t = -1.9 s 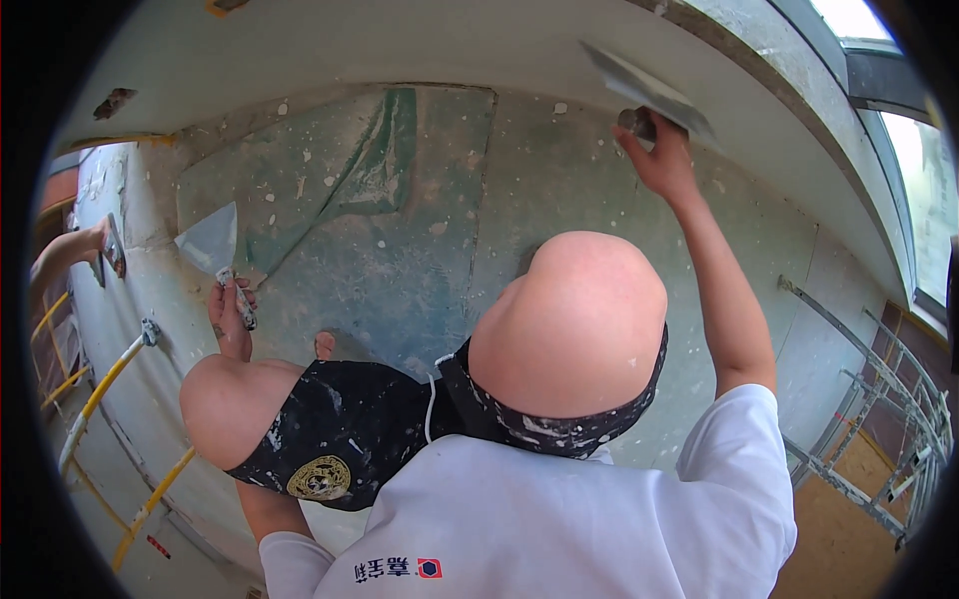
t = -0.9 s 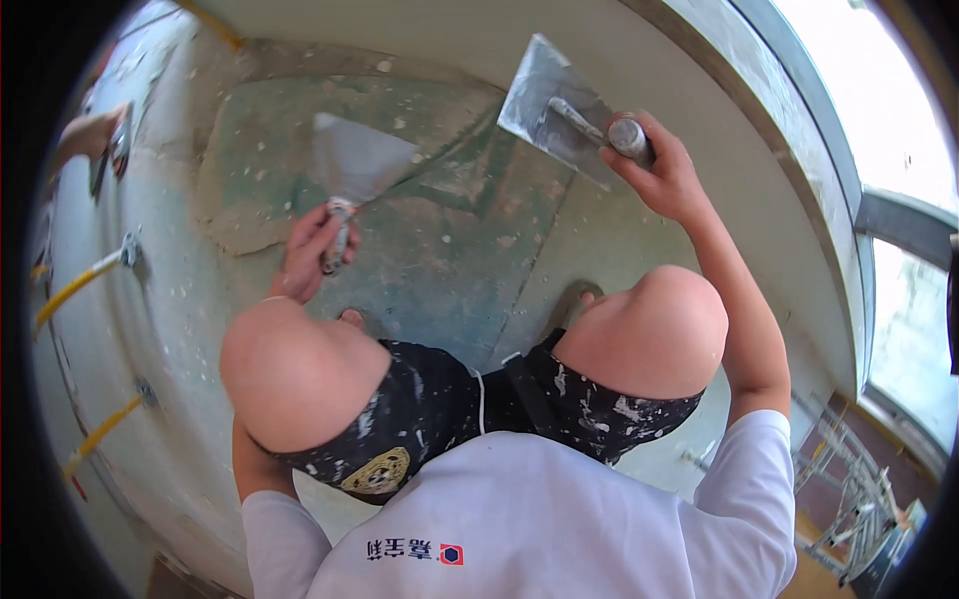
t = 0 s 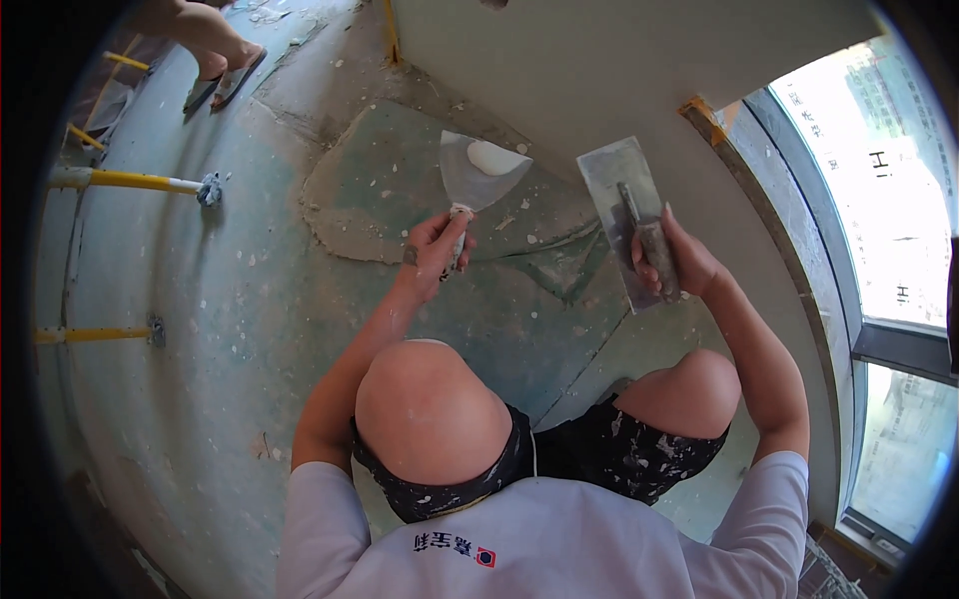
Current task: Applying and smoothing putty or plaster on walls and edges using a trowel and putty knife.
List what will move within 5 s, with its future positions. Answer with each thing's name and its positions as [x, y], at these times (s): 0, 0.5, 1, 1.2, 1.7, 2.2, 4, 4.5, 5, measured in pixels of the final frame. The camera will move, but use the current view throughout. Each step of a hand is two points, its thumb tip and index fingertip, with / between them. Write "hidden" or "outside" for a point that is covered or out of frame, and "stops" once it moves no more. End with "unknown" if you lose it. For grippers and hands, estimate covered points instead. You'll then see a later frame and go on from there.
wide metal putty knife: [475, 180] [562, 270] [487, 245] [470, 241] [471, 240] [464, 241] [520, 250] [417, 177] [378, 188]
rectangular steel trowel: [629, 222] [627, 308] [665, 278] [656, 265] [701, 251] [661, 244] [586, 300] [782, 410] [800, 398]
left hand: [468, 221]/[480, 227] [515, 268]/[522, 255] [458, 270]/[452, 260] [448, 268]/[441, 260] [450, 269]/[442, 263] [445, 275]/[434, 272] [507, 300]/[518, 304] [394, 223]/[412, 223] [383, 253]/[386, 241]
right hand: [655, 218]/[636, 251] [626, 312]/[619, 301] [645, 288]/[656, 278] [635, 281]/[648, 270] [671, 275]/[684, 260] [640, 259]/[654, 242] [614, 317]/[613, 304] [773, 412]/[773, 409] [798, 412]/[800, 407]

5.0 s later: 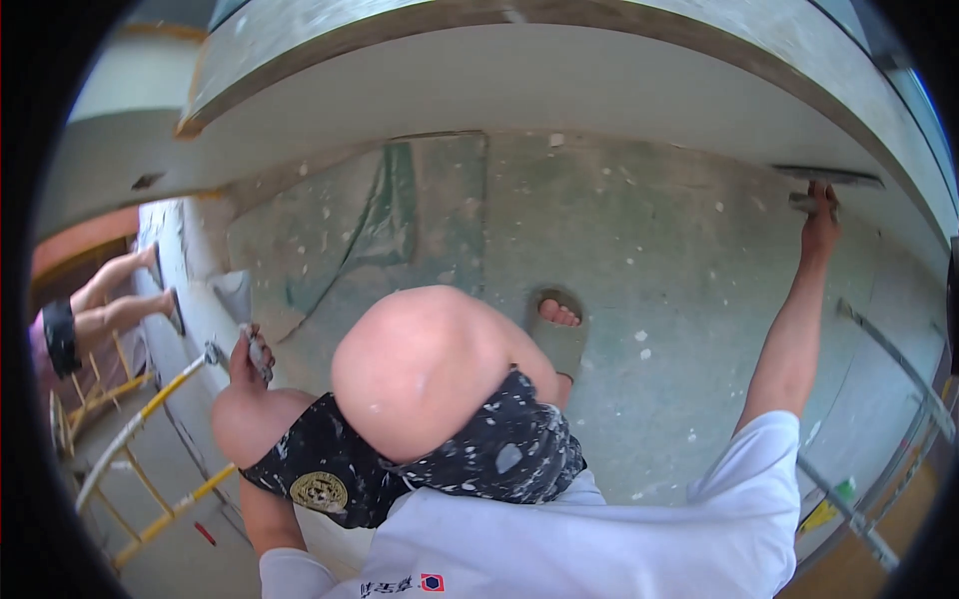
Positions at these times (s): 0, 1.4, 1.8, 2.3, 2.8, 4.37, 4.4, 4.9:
wide metal putty knife: [238, 302] [274, 331] [329, 246] [291, 273] [275, 288] [172, 276] [143, 304] hidden
rectangular steel trowel: [824, 178] [323, 179] [393, 177] [368, 131] [435, 105] [861, 424] hidden hidden
left hand: [263, 330]/[270, 320] [272, 355]/[287, 349] [314, 282]/[332, 287] [284, 306]/[298, 308] [271, 312]/[289, 308] [140, 286]/[162, 299] [115, 302]/[139, 315] unknown
right hand: [832, 199]/[833, 190] [334, 190]/[343, 176] [345, 184]/[354, 170] [353, 166]/[362, 174] [413, 137]/[418, 111] [836, 519]/[858, 517] unknown

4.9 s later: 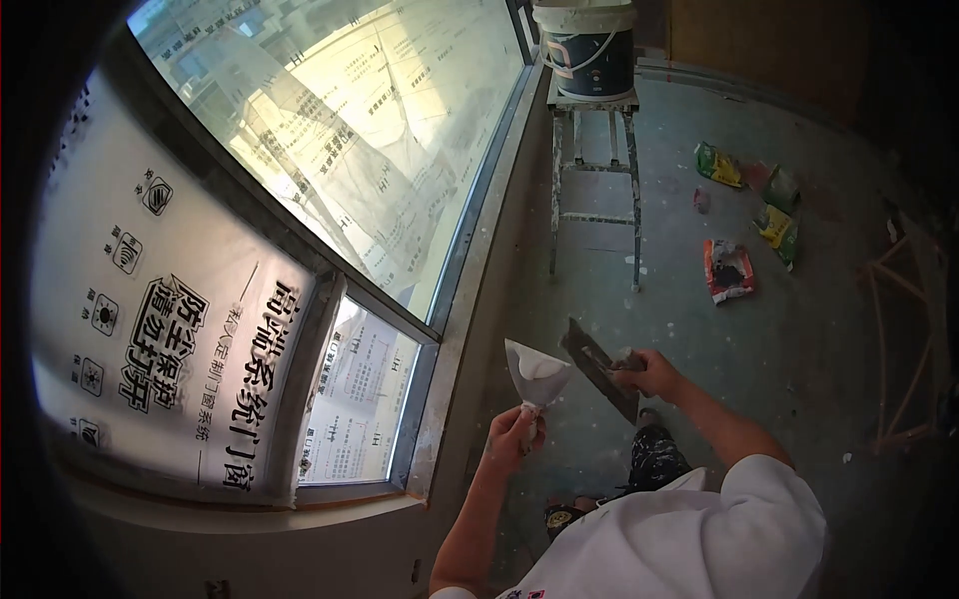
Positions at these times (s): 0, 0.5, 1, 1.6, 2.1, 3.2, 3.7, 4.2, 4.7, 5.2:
wide metal putty knife: [535, 380] [650, 186] [612, 119] [632, 178] [829, 261] [880, 288] [894, 297] [929, 315] [948, 332] [920, 363]
rectangular steel trowel: [602, 368] [742, 219] outside [730, 181] [835, 316] [875, 304] [894, 326] [931, 333] [947, 360] [921, 398]
left hand: [527, 408]/[542, 415] [654, 219]/[657, 225] [611, 145]/[608, 142] [634, 200]/[632, 204] [825, 278]/[823, 287] [877, 294]/[874, 297] [894, 309]/[893, 314] [932, 327]/[929, 335] [949, 348]/[943, 361] [924, 382]/[917, 393]
right hand: [620, 372]/[621, 370] [748, 265]/[750, 241] [628, 27]/[631, 20] [731, 174]/[730, 191] [835, 313]/[826, 317] [884, 468]/[876, 463] unknown

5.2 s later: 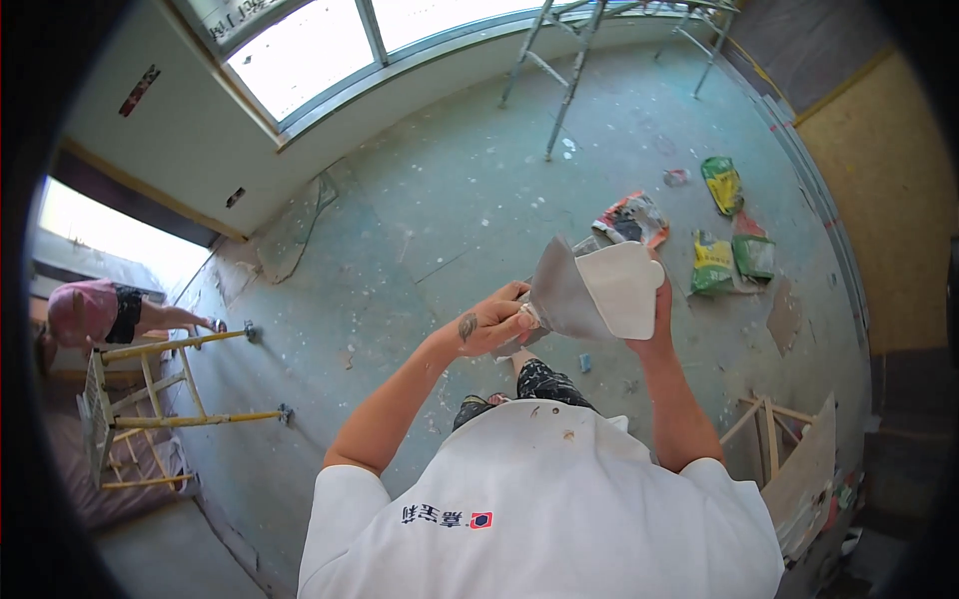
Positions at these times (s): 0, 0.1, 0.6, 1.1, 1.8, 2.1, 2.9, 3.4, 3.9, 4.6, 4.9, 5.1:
wide metal putty knife: [557, 295] [531, 259] [402, 167] [315, 157] [291, 209] [286, 204] [298, 204] [307, 195] [304, 193] [311, 172] [313, 180] [311, 183]
rectangular steel trowel: [512, 343] [498, 307] [435, 145] [330, 167] [309, 216] [308, 212] [323, 214] [333, 203] [329, 197] [329, 167] [330, 173] [328, 176]
white plastic trowel: [622, 289] [588, 241] [453, 125] [445, 82] [422, 87] [402, 88] [423, 82] [424, 104] [385, 128] [363, 126] [346, 145] [328, 147]
left hand: [529, 317]/[523, 337] [508, 285]/[503, 308] [379, 184]/[396, 213] [310, 170]/[320, 178] [290, 211]/[302, 214] [294, 208]/[301, 213] [302, 209]/[311, 212] [313, 199]/[321, 203] [312, 197]/[318, 199] [317, 175]/[327, 174] [320, 182]/[330, 181] [319, 184]/[328, 182]
right hand: [617, 281]/[626, 271] [589, 234]/[597, 230] [465, 127]/[478, 124] [448, 79]/[451, 86] [422, 95]/[424, 91] [405, 95]/[404, 89] [423, 92]/[422, 86] [427, 113]/[424, 108] [391, 136]/[389, 132] [366, 135]/[364, 131] [350, 154]/[350, 149] [333, 157]/[333, 152]

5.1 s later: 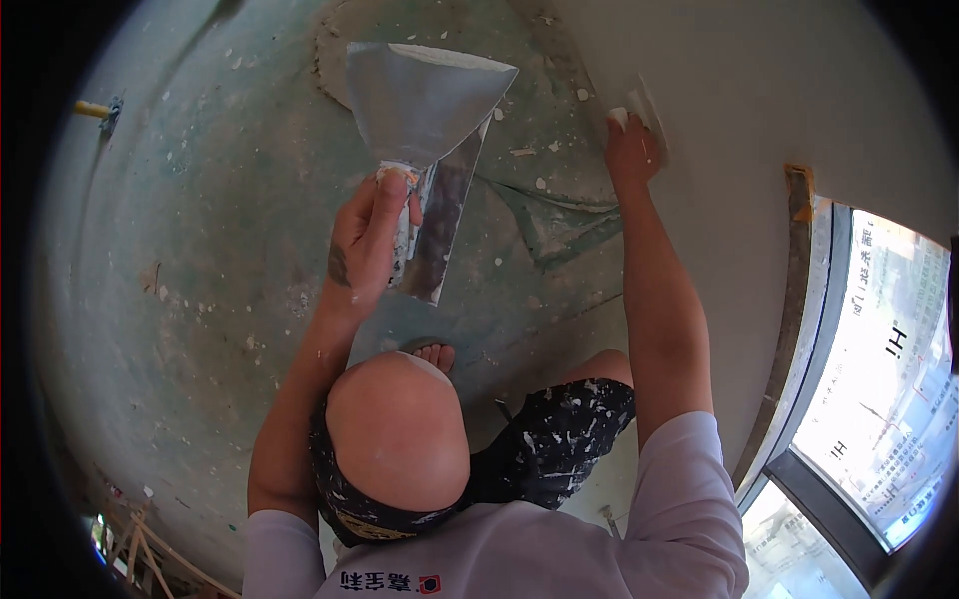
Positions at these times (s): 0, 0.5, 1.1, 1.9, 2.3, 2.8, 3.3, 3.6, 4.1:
wide metal putty knife: [421, 111] [441, 108] [463, 120] [529, 156] [494, 155] [514, 166] [557, 184] [537, 195] [541, 186]
rectangular steel trowel: [441, 210] [468, 199] [475, 237] [504, 264] [489, 257] [510, 260] [540, 276] [533, 281] [534, 272]
white plastic trowel: [644, 120] [686, 139] [743, 151] [744, 292] [689, 254] [700, 275] [677, 293] [658, 191] [681, 347]
left hand: [392, 175]/[415, 207] [405, 169]/[427, 209] [421, 186]/[440, 226] [468, 213]/[480, 241] [448, 212]/[457, 248] [468, 222]/[476, 249] [507, 230]/[504, 268] [487, 252]/[485, 287] [493, 232]/[491, 272]
right hand: [608, 128]/[624, 130] [668, 137]/[686, 137] [711, 148]/[727, 152] [724, 290]/[741, 282] [658, 248]/[673, 247] [674, 274]/[691, 271] [653, 289]/[667, 287] [630, 197]/[646, 198] [660, 350]/[673, 345]

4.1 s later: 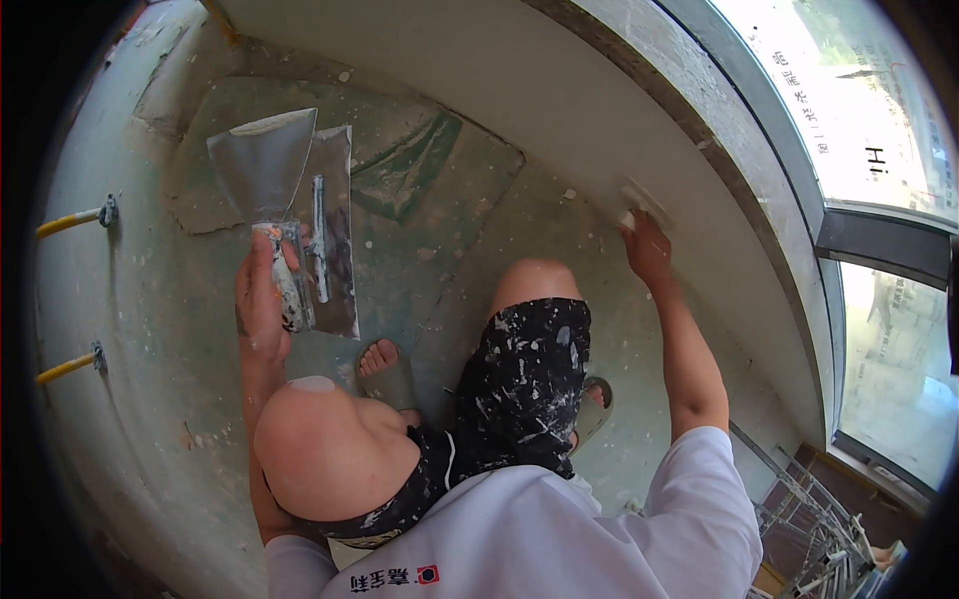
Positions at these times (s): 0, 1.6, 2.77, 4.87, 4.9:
wide metal putty knife: [267, 175] [271, 158] [299, 137] [255, 180] [253, 180]
rectangular steel trowel: [327, 234] [324, 231] [349, 209] [321, 218] [320, 216]
white plastic trowel: [643, 205] [689, 261] [714, 242] [484, 220] [495, 219]
left hand: [255, 232]/[290, 259] [253, 194]/[279, 223] [273, 191]/[299, 218] [265, 221]/[297, 236] [262, 222]/[295, 237]
right hand: [622, 223]/[634, 209] [700, 269]/[690, 255] [694, 256]/[708, 234] [470, 264]/[482, 238] [481, 266]/[493, 241]

